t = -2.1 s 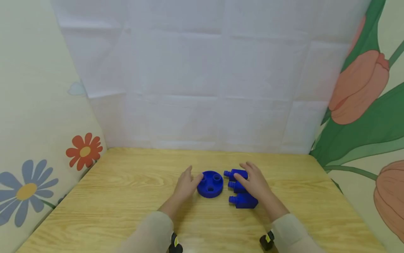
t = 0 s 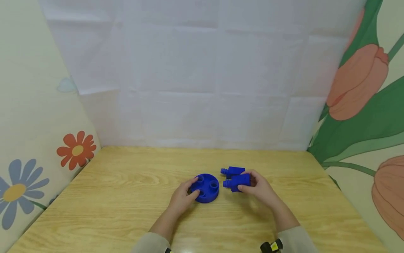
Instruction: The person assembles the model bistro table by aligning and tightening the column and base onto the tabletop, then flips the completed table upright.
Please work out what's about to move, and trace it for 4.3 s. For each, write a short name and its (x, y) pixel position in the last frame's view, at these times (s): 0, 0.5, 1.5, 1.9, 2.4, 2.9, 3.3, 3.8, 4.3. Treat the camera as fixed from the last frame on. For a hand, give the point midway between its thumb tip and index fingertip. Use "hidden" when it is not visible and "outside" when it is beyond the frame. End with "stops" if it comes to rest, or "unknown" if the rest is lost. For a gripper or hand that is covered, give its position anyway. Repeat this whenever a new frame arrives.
blue threaded table leg: (239, 183) (223, 174) (213, 178) (212, 177) (215, 177) (216, 176) (217, 177) stops
right hand: (226, 180) (209, 168) (196, 170) (197, 167) (200, 166) (205, 166) (206, 167) (209, 171) (210, 174)

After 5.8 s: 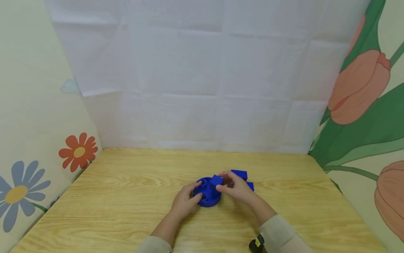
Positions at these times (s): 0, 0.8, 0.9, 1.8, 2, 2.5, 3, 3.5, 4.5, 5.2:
left hand: (190, 187) (189, 187) (189, 187) (190, 188) (190, 187) (190, 187) (191, 187) (191, 187) (189, 185) (211, 176)
right hand: (204, 180) (197, 173) (198, 173) (206, 173) (207, 174) (210, 177) (209, 178) (208, 177) (217, 174) (234, 181)

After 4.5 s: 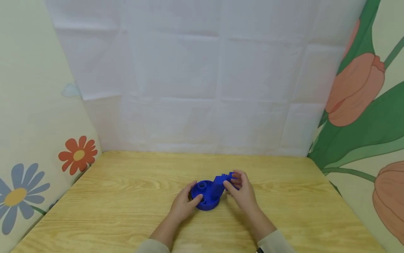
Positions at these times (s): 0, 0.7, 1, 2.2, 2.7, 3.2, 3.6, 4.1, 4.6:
round blue tabletop with sockets: (206, 195) (200, 194) (199, 194) (203, 188) (212, 193) (210, 195) stops
blue threaded table leg: (218, 186) (219, 183) (217, 183) (201, 187) stops
blue threaded table leg: (245, 188) (245, 188) (243, 189) (241, 187) (238, 184) (223, 185) (217, 183) (212, 184) (212, 183)
left hand: (187, 187) (209, 178) (209, 178) (194, 182) (191, 183) (187, 183) stops
right hand: (216, 175) (233, 183) (233, 187) (232, 187) (229, 181) (217, 180) (206, 179) (200, 179) (202, 177)

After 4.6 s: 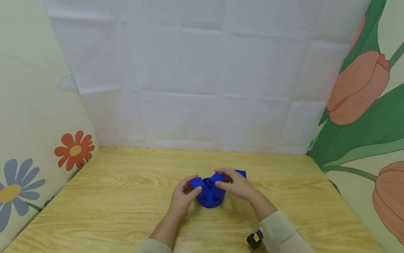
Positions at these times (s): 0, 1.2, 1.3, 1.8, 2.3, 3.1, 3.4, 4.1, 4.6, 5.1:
blue threaded table leg: (218, 183) (221, 182) (221, 183) (222, 186) (223, 188) (221, 190) (220, 190) (217, 189) (215, 188) (215, 185)
right hand: (202, 175) (210, 175) (210, 175) (215, 178) (211, 182) (210, 185) (213, 185) (202, 183) (201, 182) (201, 178)

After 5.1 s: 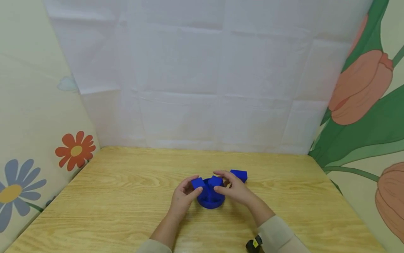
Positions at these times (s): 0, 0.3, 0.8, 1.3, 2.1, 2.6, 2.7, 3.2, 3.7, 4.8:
blue threaded table leg: (199, 186) (199, 186) (199, 186) (199, 186) (199, 186) (199, 186) (199, 186) (199, 186) (199, 186) (199, 178)
left hand: (188, 181) (188, 181) (187, 181) (188, 181) (188, 181) (187, 181) (187, 181) (187, 181) (187, 180) (176, 172)
right hand: (201, 178) (201, 178) (205, 177) (210, 179) (216, 185) (210, 183) (209, 183) (208, 184) (209, 184) (219, 176)

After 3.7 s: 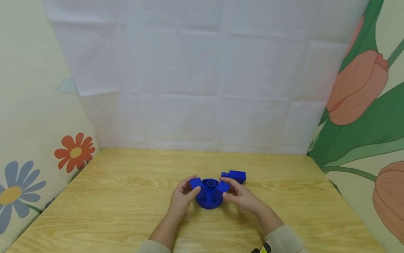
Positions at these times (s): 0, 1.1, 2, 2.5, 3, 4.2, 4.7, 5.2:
blue threaded table leg: (198, 186) (197, 178) (197, 176) (198, 174) (198, 173) (211, 174) stops
blue threaded table leg: (222, 189) (211, 192) (211, 192) (204, 192) (196, 191) (199, 189) stops
blue threaded table leg: (235, 176) (235, 176) (235, 176) (236, 177) (237, 178) (221, 182) (216, 183) (215, 184)
left hand: (185, 181) (175, 173) (200, 186) (195, 187) (187, 185) stops
right hand: (208, 184) (218, 177) (227, 172) (226, 175) (225, 176) (207, 176) (202, 179) (202, 179)

